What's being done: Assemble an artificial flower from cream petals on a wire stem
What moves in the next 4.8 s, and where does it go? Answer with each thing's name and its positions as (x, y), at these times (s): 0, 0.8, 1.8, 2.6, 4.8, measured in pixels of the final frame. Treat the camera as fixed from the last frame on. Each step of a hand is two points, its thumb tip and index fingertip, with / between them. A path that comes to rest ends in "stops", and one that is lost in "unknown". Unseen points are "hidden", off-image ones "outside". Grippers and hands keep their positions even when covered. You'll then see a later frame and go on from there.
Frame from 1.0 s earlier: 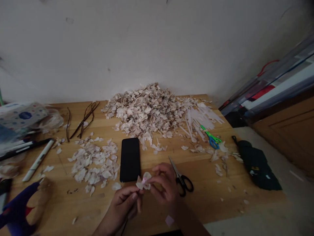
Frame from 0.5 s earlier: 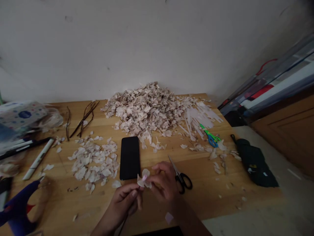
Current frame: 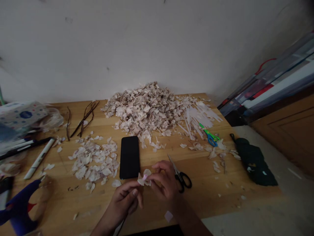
cream petal flower on wire stem: (145, 178) (144, 178) (144, 178) (144, 177) outside
left hand: (136, 189)/(142, 184) (137, 188)/(142, 183) (137, 188)/(143, 183) (137, 188)/(142, 183) outside
right hand: (153, 178)/(147, 179) (153, 178)/(148, 179) (152, 178)/(148, 180) (152, 180)/(149, 176) outside

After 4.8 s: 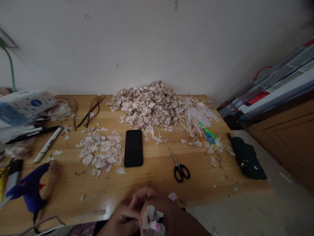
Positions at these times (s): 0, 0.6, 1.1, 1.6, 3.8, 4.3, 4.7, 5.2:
cream petal flower on wire stem: (153, 222) (152, 222) (151, 221) (150, 221) (151, 224) (126, 172) (129, 162) (133, 169)
left hand: (146, 225)/outside (145, 223)/outside (147, 220)/outside (144, 223)/outside (148, 217)/(151, 217) (125, 184)/(132, 185) (128, 176)/(131, 177) (128, 184)/(133, 183)
right hand: outside/(137, 223) outside/(142, 231) outside/(145, 231) outside/(135, 227) outside/(136, 227) (162, 222)/(159, 216) unknown

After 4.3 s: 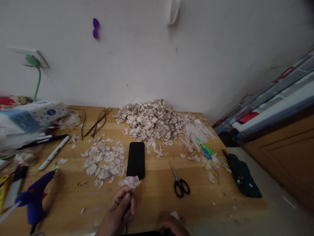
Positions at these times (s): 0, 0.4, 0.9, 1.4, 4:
cream petal flower on wire stem: (132, 182) (134, 173) (137, 180) (129, 182) (133, 179)
black smartphone: (136, 160) (136, 160) (136, 160) (136, 156) (189, 158)
left hand: (131, 193)/(136, 197) (134, 185)/(136, 188) (133, 195)/(137, 195) (127, 196)/(131, 200) (132, 191)/(135, 194)

